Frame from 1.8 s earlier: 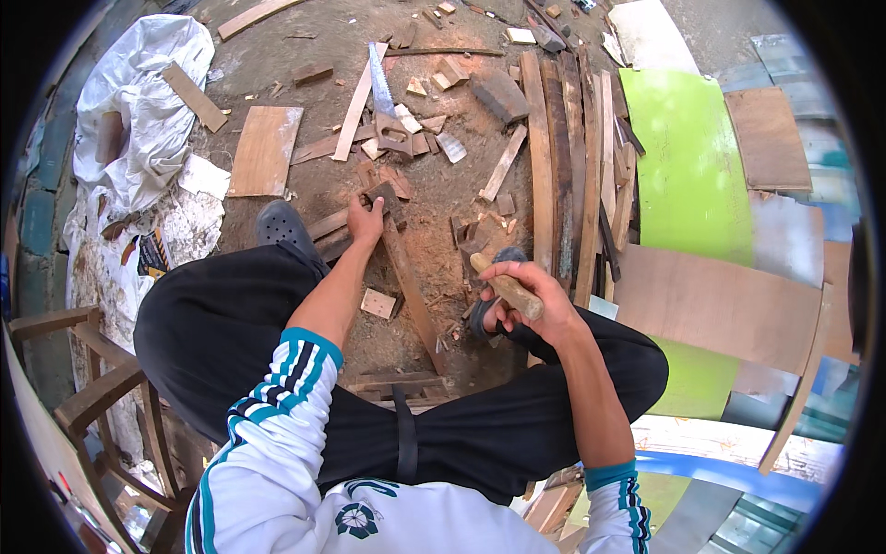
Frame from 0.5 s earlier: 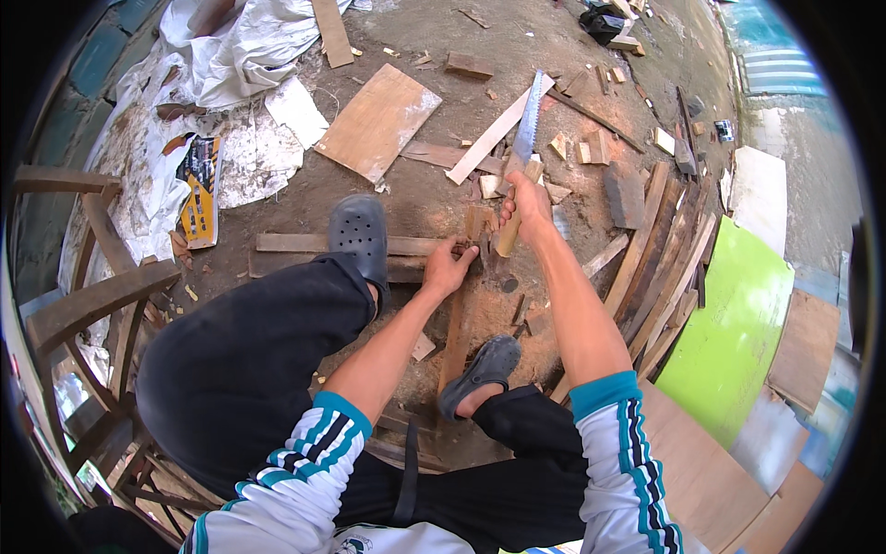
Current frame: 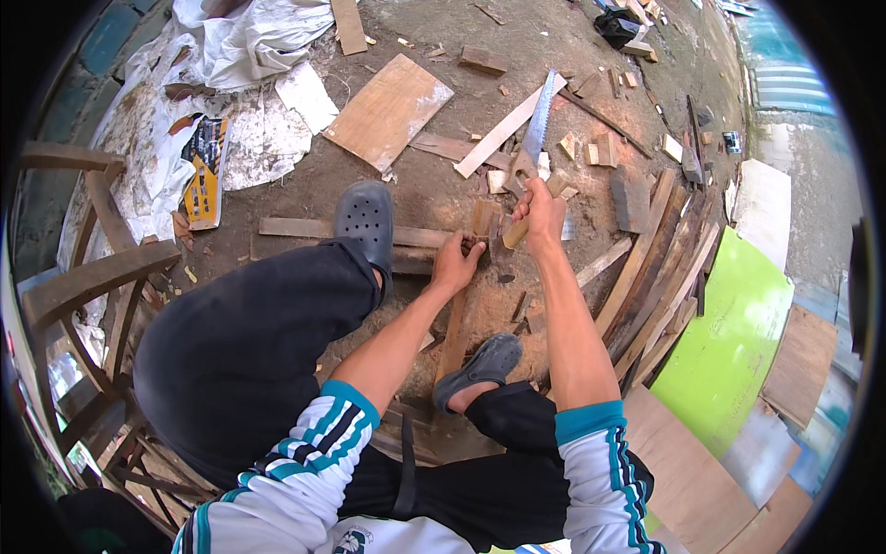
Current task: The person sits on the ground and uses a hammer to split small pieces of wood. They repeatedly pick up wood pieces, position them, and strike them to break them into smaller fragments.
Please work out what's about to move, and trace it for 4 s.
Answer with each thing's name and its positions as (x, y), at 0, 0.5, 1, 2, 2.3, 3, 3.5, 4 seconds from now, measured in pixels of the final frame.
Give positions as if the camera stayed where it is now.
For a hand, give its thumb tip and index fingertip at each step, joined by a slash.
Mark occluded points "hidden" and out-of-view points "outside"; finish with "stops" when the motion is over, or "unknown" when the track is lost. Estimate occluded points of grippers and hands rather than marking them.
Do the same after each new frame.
claw hammer with wooden handle: (519, 229) (523, 213) (519, 206) (523, 219) (519, 220) (518, 220) (503, 235) (516, 238)
long thick brown wooden plank: (464, 305) (468, 292) (466, 288) stops
small dark wood block: (479, 251) (492, 250) (489, 241) (493, 246) (486, 245) (490, 245) (486, 251) (499, 247)
left hand: (483, 244)/(471, 242) (478, 239)/(469, 237) (480, 233)/(471, 233) (476, 233)/(471, 228) (479, 233)/(472, 228) (475, 228)/(469, 229) (455, 226)/(456, 226) (470, 228)/(473, 234)
right hand: (527, 179)/(527, 197) (545, 149)/(529, 176) (536, 142)/(525, 165) (548, 176)/(533, 190) (550, 165)/(538, 181) (542, 177)/(530, 191) (518, 176)/(503, 200) (538, 214)/(524, 230)

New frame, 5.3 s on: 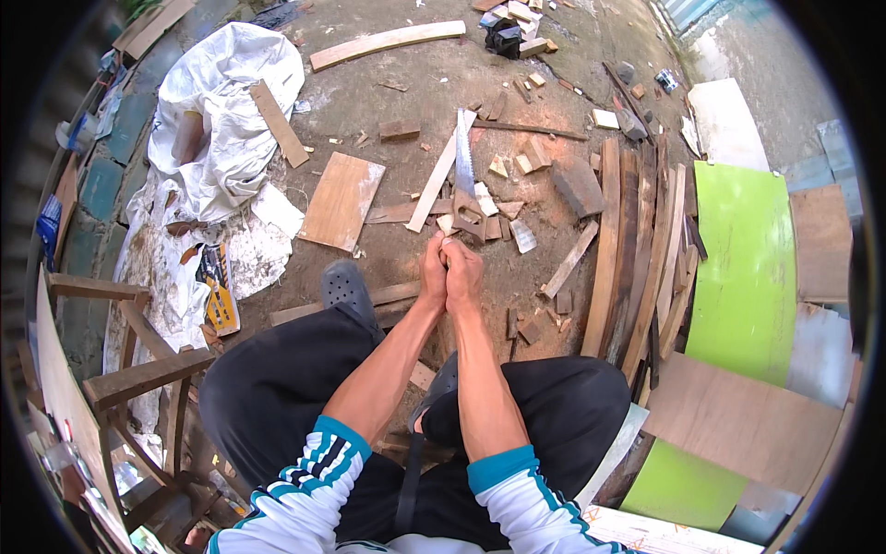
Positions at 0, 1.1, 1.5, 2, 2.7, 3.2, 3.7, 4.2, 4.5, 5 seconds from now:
claw hammer with wooden handle: (450, 256) (456, 321) (497, 332) (610, 418) (595, 419) (604, 408) (604, 410) (588, 416) (578, 414) (569, 412)
long thick brown wooden plank: (437, 318) (437, 318) (431, 330) (437, 356) stops
left hand: (436, 236)/(443, 260) (474, 329)/(481, 330) (431, 279)/(446, 287) (401, 240)/(412, 244) (482, 342)/(477, 341) (487, 344)/(482, 339) (473, 372)/(467, 365) (544, 221)/(528, 200) (434, 340)/(427, 303) (410, 379)/(445, 365)
right hand: (446, 242)/(443, 261) (480, 330)/(471, 341) (549, 333)/(537, 360) (681, 411)/(656, 448) (636, 403)/(619, 437) (631, 403)/(617, 437) (624, 390)/(602, 427) (610, 383)/(585, 420) (600, 381)/(579, 417) (593, 379)/(574, 416)

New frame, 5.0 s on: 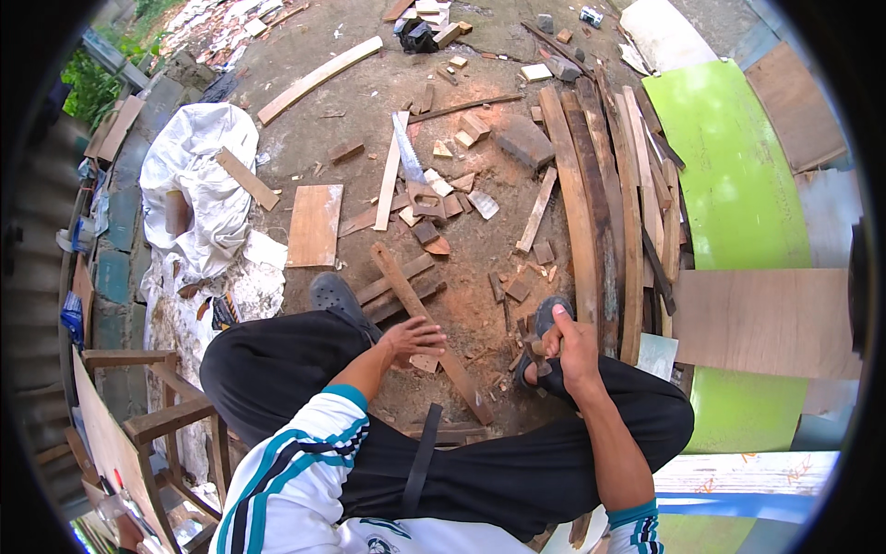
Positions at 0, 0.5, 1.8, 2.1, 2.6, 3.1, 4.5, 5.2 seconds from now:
claw hammer with wooden handle: (545, 346) (547, 341) (559, 333) (567, 314) (525, 305) (481, 319) (463, 369) (489, 348)
long thick brown wooden plank: (431, 332) (431, 332) (422, 328) (413, 296) (369, 283) (373, 304) (368, 309) (363, 307)
left hand: (415, 366)/(443, 344) (414, 330)/(423, 290) (420, 351)/(428, 333) (404, 309)/(399, 285) (373, 306)/(346, 283) (369, 337)/(352, 309) (410, 307)/(406, 279) (418, 301)/(407, 277)
right hand: (559, 305)/(553, 350) (561, 304)/(555, 348) (565, 296)/(556, 344) (585, 265)/(569, 312) (540, 273)/(530, 313) (491, 285)/(490, 320) (451, 368)/(462, 367) (476, 347)/(481, 359)

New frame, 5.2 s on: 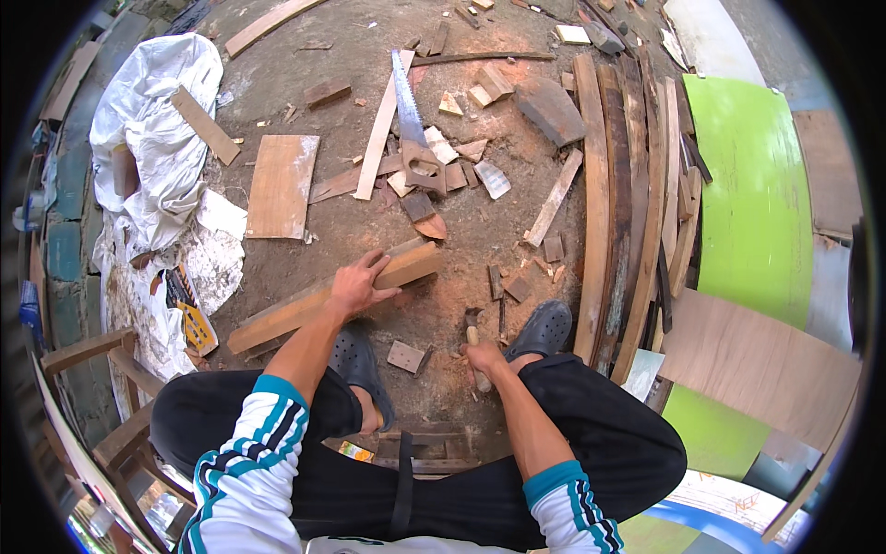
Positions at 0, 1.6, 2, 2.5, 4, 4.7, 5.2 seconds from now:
claw hammer with wooden handle: (475, 346) (475, 349) (483, 327) (432, 279) (499, 289) (492, 302) (464, 325)
right hand: (461, 345)/(465, 357) (460, 355)/(466, 363) (476, 341)/(485, 334) (438, 300)/(446, 286) (485, 301)/(492, 299) (473, 304)/(478, 312) (448, 318)/(454, 318)

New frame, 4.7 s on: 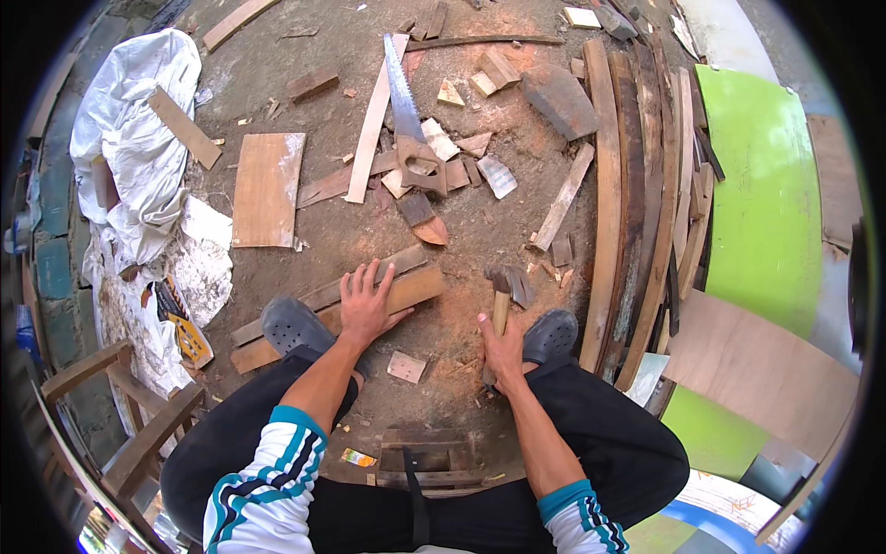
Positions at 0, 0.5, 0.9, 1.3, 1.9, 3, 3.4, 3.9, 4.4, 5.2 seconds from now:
claw hammer with wooden handle: (500, 313) (470, 336) (472, 322) (519, 274) (523, 385) (533, 386) (505, 309) (500, 294) (472, 291) (504, 311)
left hand: (412, 310)/(392, 266) (407, 310)/(390, 264) (408, 311)/(392, 267) (410, 311)/(394, 270) (411, 313)/(392, 270) (405, 293)/(402, 266) (409, 298)/(397, 267) (400, 308)/(394, 271) (400, 304)/(396, 269) (403, 289)/(391, 263)
right hand: (480, 317)/(485, 323) (453, 330)/(459, 328) (454, 317)/(456, 325) (495, 276)/(493, 297) (506, 400)/(517, 411) (518, 398)/(520, 408) (485, 314)/(492, 337) (477, 291)/(476, 304) (455, 296)/(460, 306) (489, 326)/(494, 338)

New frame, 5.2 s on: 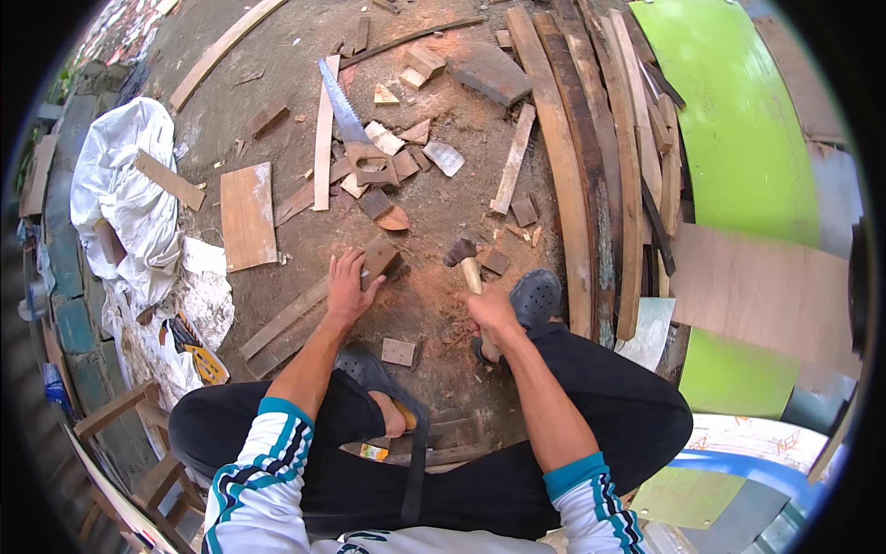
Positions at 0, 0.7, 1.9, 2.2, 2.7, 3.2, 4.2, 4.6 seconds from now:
claw hammer with wooden handle: (472, 278) (443, 280) (473, 304) (492, 305) (492, 311) (490, 276) (469, 271) (486, 246)
long thick brown wooden plank: (327, 316) (331, 326) (329, 322) (327, 328) (324, 321) (345, 304) stops
left hand: (381, 279)/(365, 257) (368, 283)/(362, 260) (383, 296)/(363, 266) (387, 286)/(376, 270) (367, 309)/(362, 281) (392, 286)/(385, 250) (388, 289)/(390, 251) (386, 291)/(387, 252)
right hand: (460, 294)/(468, 306) (427, 289)/(436, 292) (454, 315)/(461, 324) (473, 313)/(479, 322) (471, 319)/(478, 328) (472, 283)/(480, 297) (465, 287)/(469, 294) (468, 250)/(469, 267)

